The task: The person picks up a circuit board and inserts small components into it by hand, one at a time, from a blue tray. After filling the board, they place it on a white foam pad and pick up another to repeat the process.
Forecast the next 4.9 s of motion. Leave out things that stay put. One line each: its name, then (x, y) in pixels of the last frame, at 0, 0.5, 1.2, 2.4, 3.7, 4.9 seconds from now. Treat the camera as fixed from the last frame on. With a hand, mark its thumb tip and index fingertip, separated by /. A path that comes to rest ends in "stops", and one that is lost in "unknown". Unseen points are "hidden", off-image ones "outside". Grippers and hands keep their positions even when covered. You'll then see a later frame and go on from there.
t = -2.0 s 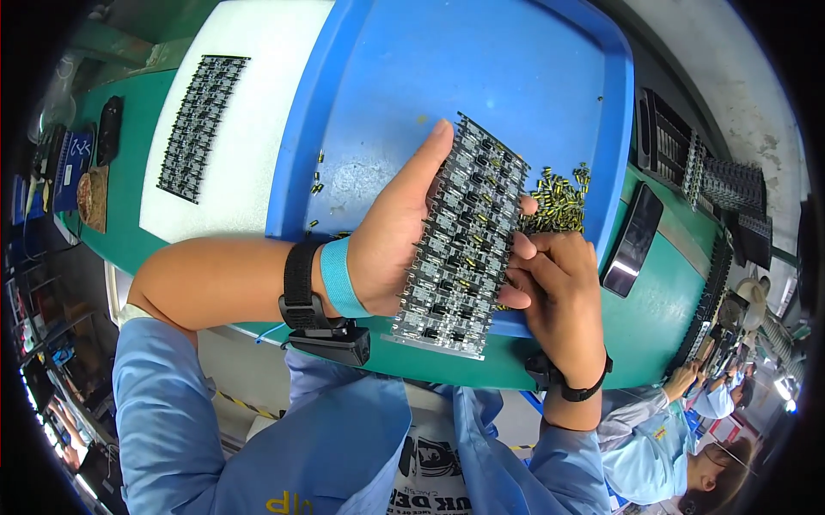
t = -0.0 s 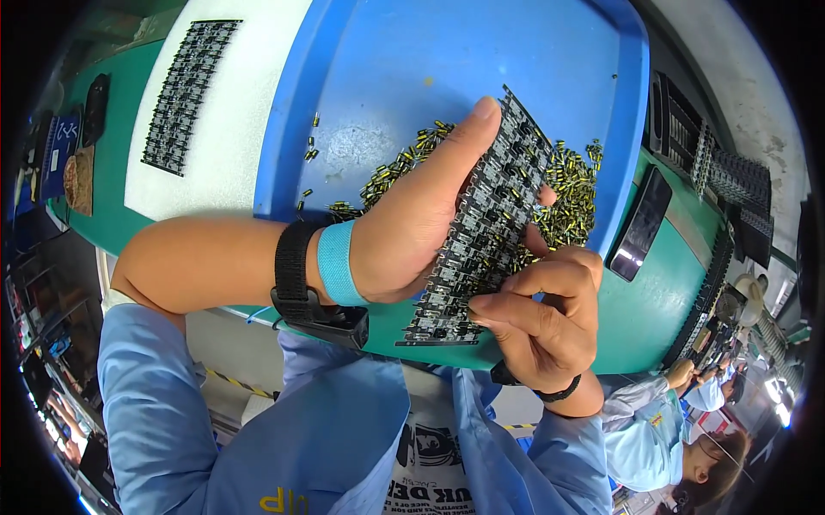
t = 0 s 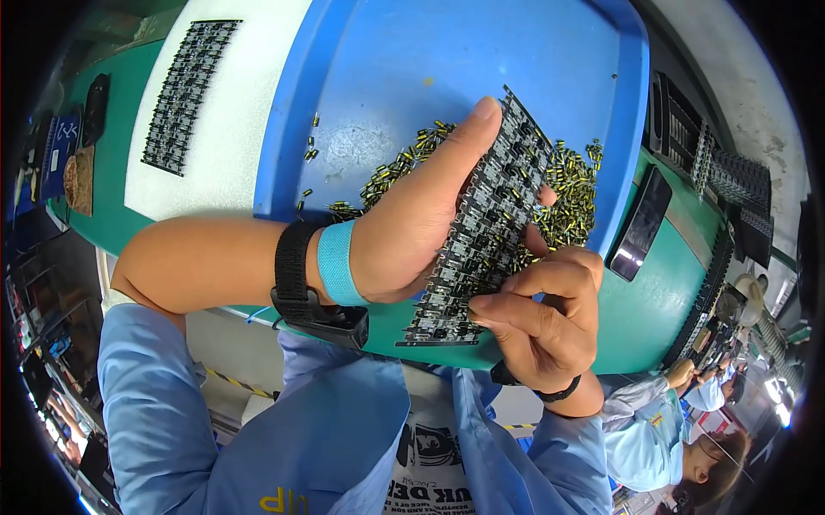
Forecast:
black circuit board panel: (483, 225) (484, 219) (481, 209) (472, 183) (478, 173) (481, 190)
small black and yellow capacitor: hidden hidden hidden (558, 230) (554, 242) (474, 297)
left hand: (487, 92)/(544, 165) (482, 88)/(541, 163) (471, 81)/(538, 149) (436, 73)/(544, 143) (434, 68)/(542, 132) (470, 75)/(535, 142)
right hand: (473, 317)/(476, 300) (479, 317)/(471, 303) (468, 317)/(468, 297) (558, 235)/(563, 221) (556, 247)/(562, 234) (476, 304)/(474, 283)

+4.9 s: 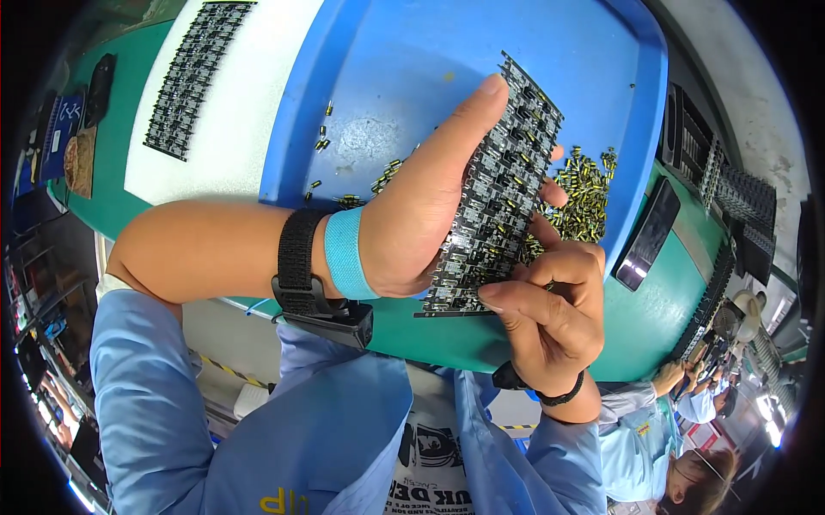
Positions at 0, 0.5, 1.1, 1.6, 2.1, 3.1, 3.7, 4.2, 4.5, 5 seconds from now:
black circuit board panel: (498, 193) (503, 196) (492, 153) (482, 203) (425, 373) (499, 226) (467, 240) (465, 249) (462, 247) (474, 258)
small black and yellow capacitor: hidden hidden hidden hidden hidden hidden (558, 160) (565, 184) (559, 184) (552, 190)
left hand: (495, 74)/(555, 148) (501, 76)/(560, 156) (438, 35)/(569, 109) (341, 138)/(529, 98) (208, 390)/(385, 294) (524, 120)/(584, 168) (472, 100)/(550, 151) (474, 104)/(544, 167) (472, 101)/(542, 170) (472, 119)/(547, 197)
right hand: (482, 308)/(484, 288) (488, 313)/(480, 300) (557, 309)/(581, 265) (542, 298)/(515, 296) (567, 338)/(559, 308) (546, 253)/(547, 232) (573, 184)/(576, 151) (575, 195)/(571, 172) (570, 188)/(563, 171) (561, 197)/(555, 188)

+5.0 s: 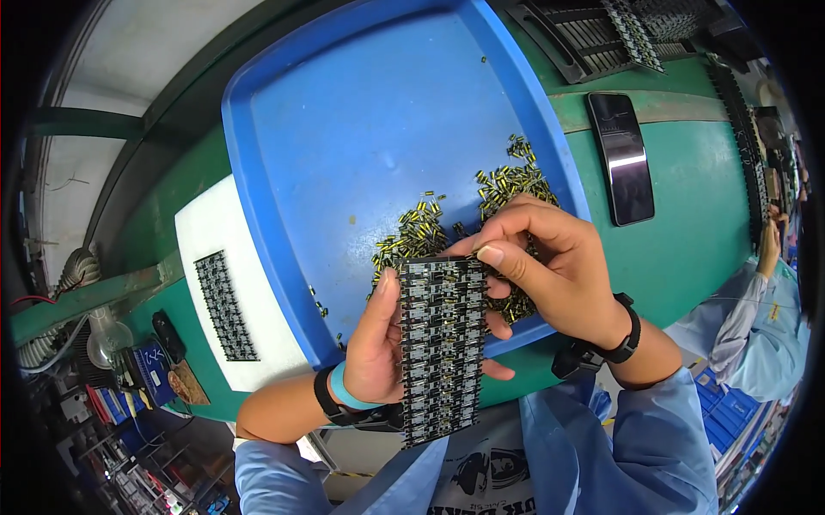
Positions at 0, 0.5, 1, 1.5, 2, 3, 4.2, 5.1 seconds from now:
black circuit board panel: (443, 349) (451, 355) (455, 358) (435, 349) (429, 344) (428, 337) hidden (428, 338)
small black and yellow capacitor: (474, 255) (465, 271) hidden hidden hidden hidden hidden hidden
left hand: (379, 263)/(483, 255) (377, 267)/(490, 275) (398, 272)/(492, 267) (379, 249)/(483, 243) (372, 243)/(477, 234) (368, 245)/(467, 230) unknown
right hand: (485, 254)/(478, 250) (474, 277)/(481, 268) (476, 286)/(484, 266) (498, 239)/(501, 215) (507, 251)/(499, 245) (509, 255)/(506, 234) (509, 233)/(498, 219) (495, 253)/(483, 240)

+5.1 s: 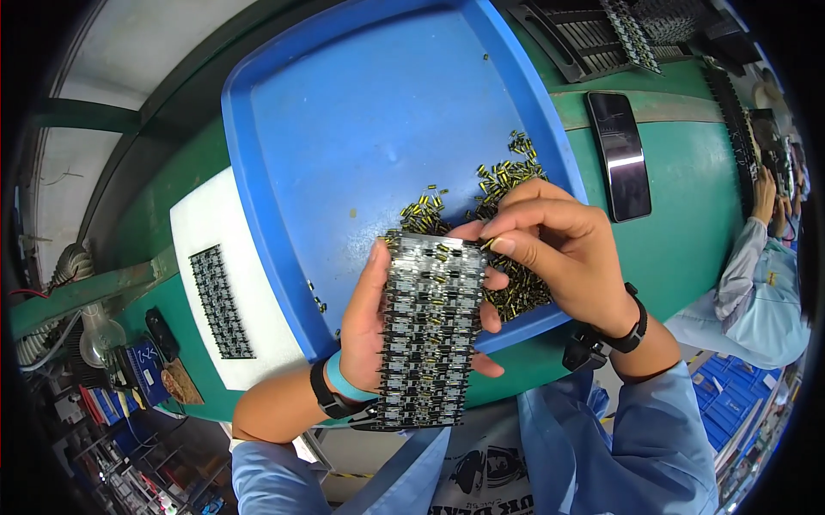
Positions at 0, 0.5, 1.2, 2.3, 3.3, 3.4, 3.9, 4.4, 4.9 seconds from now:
small black and yellow capacitor: (487, 243) (465, 286) hidden hidden hidden hidden hidden hidden hidden
small black and yellow capacitor: hidden hidden hidden (496, 218) hidden hidden (484, 253) (456, 300) (455, 290)
left hand: (375, 236)/(479, 233) (391, 243)/(493, 262) (400, 242)/(490, 255) (368, 232)/(471, 221) (381, 235)/(479, 230) (379, 235)/(478, 228) (372, 234)/(472, 225) (397, 241)/(490, 254) (399, 238)/(488, 249)
right hand: (498, 246)/(486, 232) (477, 288)/(474, 275) (493, 309)/(470, 277) (506, 231)/(506, 210) (482, 286)/(463, 271) (484, 284)/(466, 266) (490, 265)/(485, 256) (477, 292)/(463, 289) (475, 289)/(463, 282)

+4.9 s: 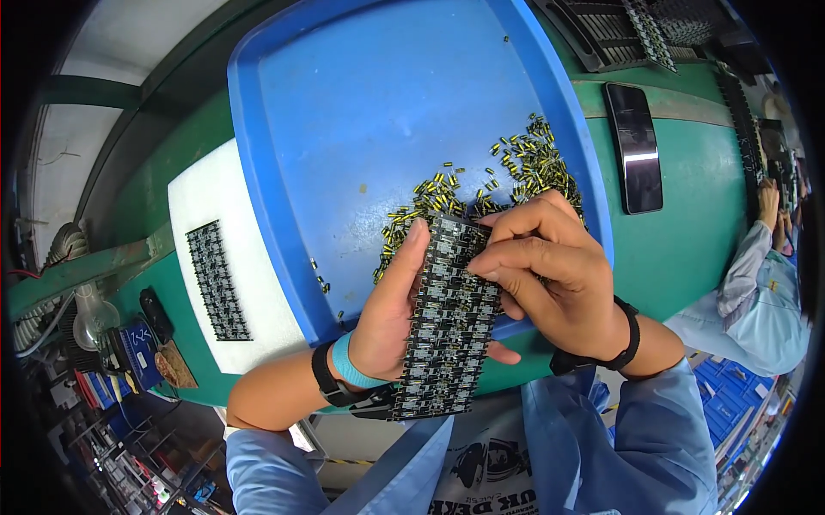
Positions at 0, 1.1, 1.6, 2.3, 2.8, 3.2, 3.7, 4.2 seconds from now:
black circuit board panel: (451, 318) (451, 319) (451, 318) (442, 314) (435, 307) (435, 307) (434, 306) (448, 315)
small black and yellow capacitor: hidden hidden hidden hidden hidden (511, 222) (504, 229) (463, 290)
left hand: (412, 216)/(503, 232) (414, 215)/(503, 231) (420, 217)/(504, 232) (384, 210)/(490, 205) (368, 206)/(470, 190) unknown

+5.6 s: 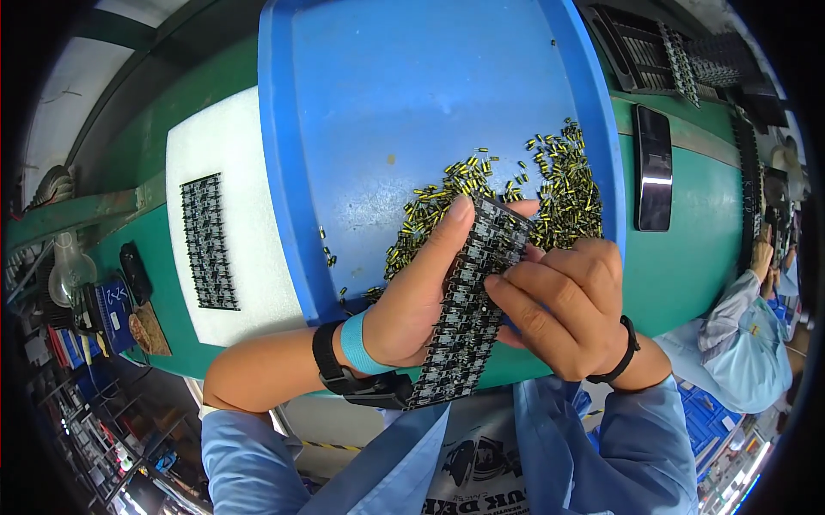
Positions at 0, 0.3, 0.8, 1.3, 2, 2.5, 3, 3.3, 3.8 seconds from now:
black circuit board panel: (473, 300) (468, 302) (464, 297) (455, 289) (448, 288) (454, 288) (465, 294) (467, 298) (471, 299)
small black and yellow capacitor: hidden hidden hidden hidden (533, 231) (521, 245) (488, 297) (481, 297) hidden
left hand: (452, 194)/(531, 208) (445, 195)/(535, 214) (431, 181)/(524, 195) (401, 175)/(505, 176) (393, 175)/(496, 172) (397, 176)/(501, 177) (416, 177)/(518, 184) (417, 184)/(521, 190) (434, 183)/(526, 199)
right hand: (499, 325)/(500, 280) (509, 308)/(493, 280) (515, 301)/(497, 280) (521, 252)/(522, 248) (541, 240)/(532, 223) (525, 250)/(518, 235) (499, 295)/(502, 277) (496, 309)/(491, 289) (501, 329)/(489, 297)

